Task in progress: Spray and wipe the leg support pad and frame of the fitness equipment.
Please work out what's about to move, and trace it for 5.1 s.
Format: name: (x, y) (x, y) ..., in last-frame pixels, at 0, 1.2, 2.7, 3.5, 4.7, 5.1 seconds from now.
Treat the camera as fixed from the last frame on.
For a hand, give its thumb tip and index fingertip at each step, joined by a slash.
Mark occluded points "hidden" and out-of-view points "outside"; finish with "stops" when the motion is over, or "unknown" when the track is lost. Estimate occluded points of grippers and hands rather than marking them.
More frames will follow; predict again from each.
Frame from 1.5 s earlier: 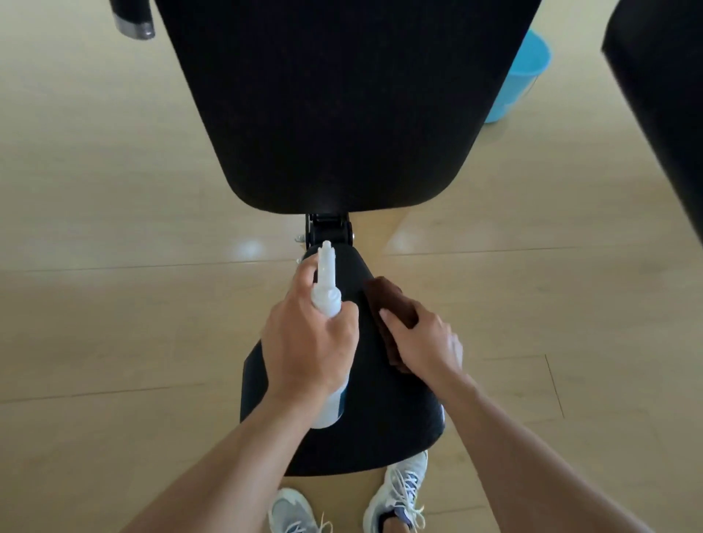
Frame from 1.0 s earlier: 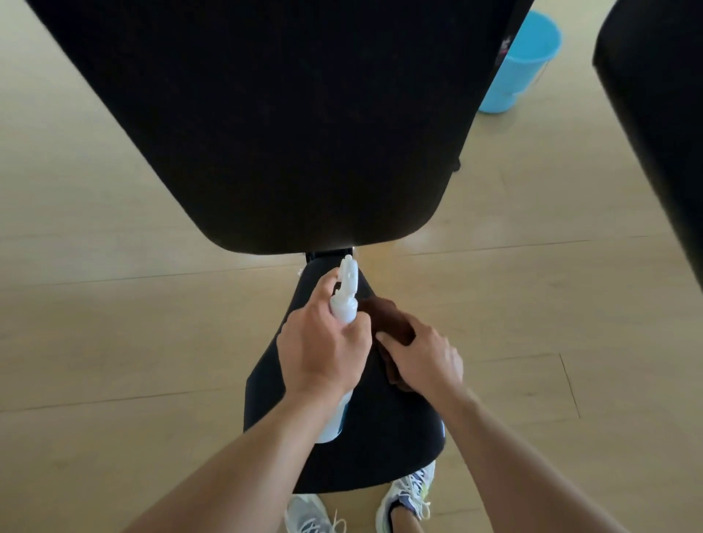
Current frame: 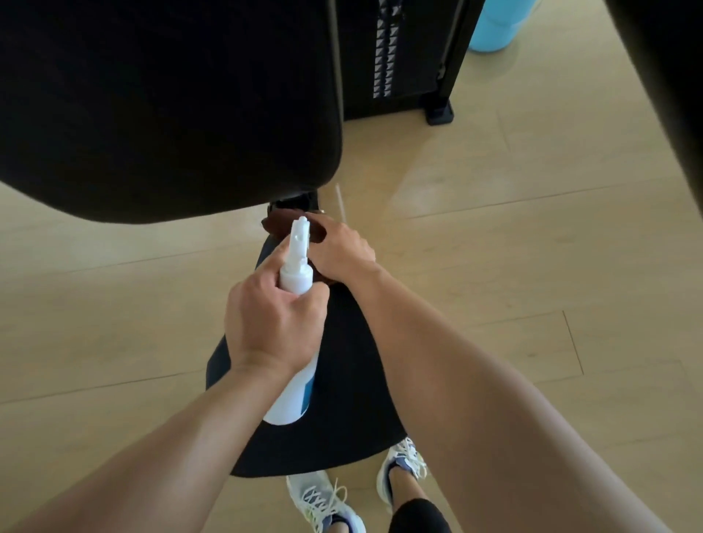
white spray bottle: (293, 330) outside outside hidden outside outside
brown towel: (294, 227) (268, 456) outside hidden hidden hidden
left hand: (312, 285)/(299, 271) outside outside unknown
right hand: (295, 241)/(304, 213) (253, 511)/(229, 465) outside unknown

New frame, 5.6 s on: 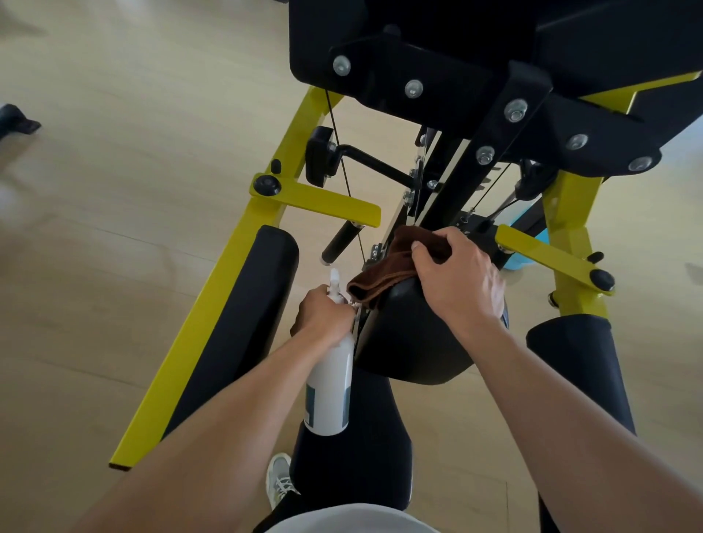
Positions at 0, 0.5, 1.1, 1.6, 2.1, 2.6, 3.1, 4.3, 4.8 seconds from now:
white spray bottle: (331, 366) (312, 191) (277, 217) (274, 217) (274, 216) (272, 216) (273, 214) (272, 215) (250, 211)
brown towel: (397, 264) (393, 266) (315, 268) (343, 254) (342, 248) (324, 271) (316, 298) (343, 225) (347, 230)
left hand: (343, 308)/(342, 299) (360, 160)/(378, 147) (280, 219)/(305, 204) (282, 217)/(308, 190) (283, 214)/(314, 181) (283, 215)/(315, 181) (283, 216)/(313, 183) stops
right hand: (420, 237)/(429, 238) (421, 239)/(426, 237) (330, 257)/(332, 244) (353, 261)/(365, 257) (338, 238)/(361, 233) (346, 257)/(351, 260) (347, 287)/(328, 301) (317, 211)/(355, 209) (333, 216)/(356, 213)

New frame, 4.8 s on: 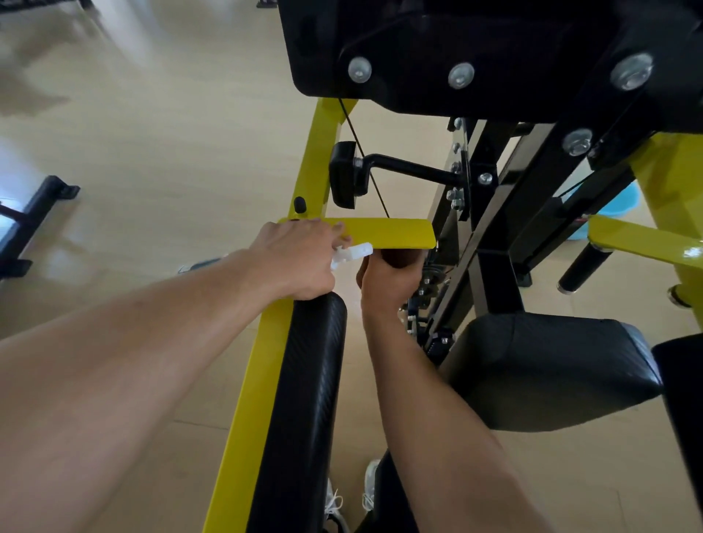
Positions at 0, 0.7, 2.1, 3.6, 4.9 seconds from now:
white spray bottle: (280, 269) (280, 267) (259, 267) outside (653, 426)
brown towel: (393, 258) (396, 253) (392, 264) outside outside
left hand: (318, 268)/(348, 223) (317, 269)/(343, 218) (318, 270)/(346, 231) outside (655, 367)/(640, 345)
right hand: (374, 245)/(400, 236) (380, 243)/(409, 236) (371, 252)/(403, 242) outside outside

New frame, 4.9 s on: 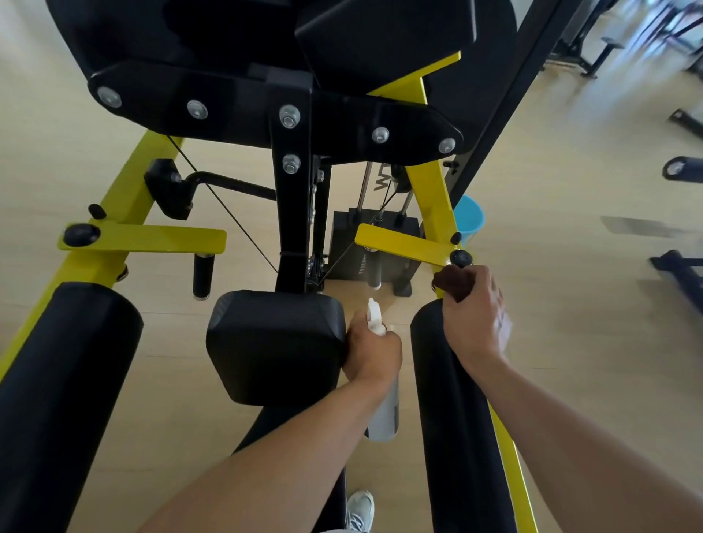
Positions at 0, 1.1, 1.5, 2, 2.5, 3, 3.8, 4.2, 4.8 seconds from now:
white spray bottle: (381, 379) (376, 407) (377, 394) (355, 227) (348, 241) (346, 245) stops
brown towel: (453, 281) (454, 281) (454, 281) (441, 282) (369, 337) (373, 320) (363, 263) (366, 269) (368, 268)
left hand: (384, 334)/(379, 319) (386, 351)/(381, 338) (384, 346)/(378, 329) (387, 214)/(410, 199) (360, 244)/(364, 234) (359, 243)/(366, 228) (358, 236)/(364, 232) (371, 252)/(370, 234) (370, 246)/(369, 231)
right hand: (446, 290)/(465, 272) (446, 288)/(464, 273) (446, 288)/(465, 272) (437, 295)/(449, 270) (370, 315)/(370, 328) (402, 301)/(391, 306) (350, 250)/(357, 252) (354, 265)/(363, 259) (355, 262)/(365, 255)

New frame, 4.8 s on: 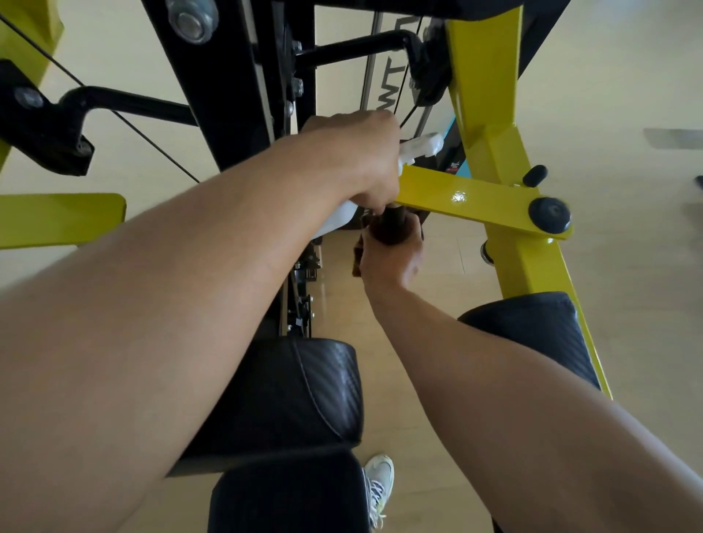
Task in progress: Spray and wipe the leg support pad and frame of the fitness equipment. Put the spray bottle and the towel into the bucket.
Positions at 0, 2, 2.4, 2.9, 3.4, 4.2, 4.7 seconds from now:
white spray bottle: (347, 204) (344, 201) (352, 191) (658, 97) outside (694, 303) (680, 157)
brown towel: (382, 233) (388, 208) (379, 303) outside outside outside outside
left hand: (389, 203)/(384, 174) (386, 201)/(377, 156) (381, 165)/(370, 145) outside outside (700, 279)/(701, 303) (668, 149)/(691, 155)
right hand: (363, 225)/(377, 212) (366, 191)/(375, 196) (378, 302)/(381, 292) outside outside outside outside

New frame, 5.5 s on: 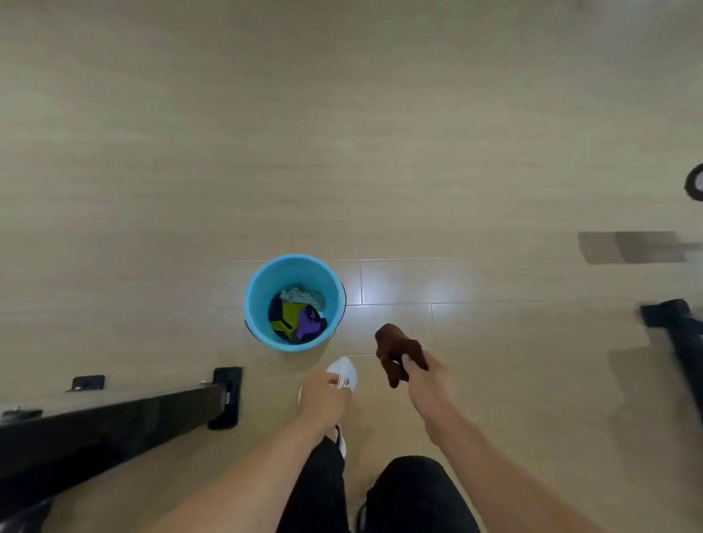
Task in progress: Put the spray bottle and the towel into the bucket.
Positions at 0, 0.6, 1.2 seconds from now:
white spray bottle: (342, 377) (363, 331) (370, 332)
brown towel: (397, 352) (384, 292) (388, 304)
left hand: (346, 390)/(347, 386) (366, 338)/(364, 337) (373, 339)/(374, 339)
right hand: (410, 355)/(401, 348) (394, 299)/(388, 295) (399, 317)/(390, 302)

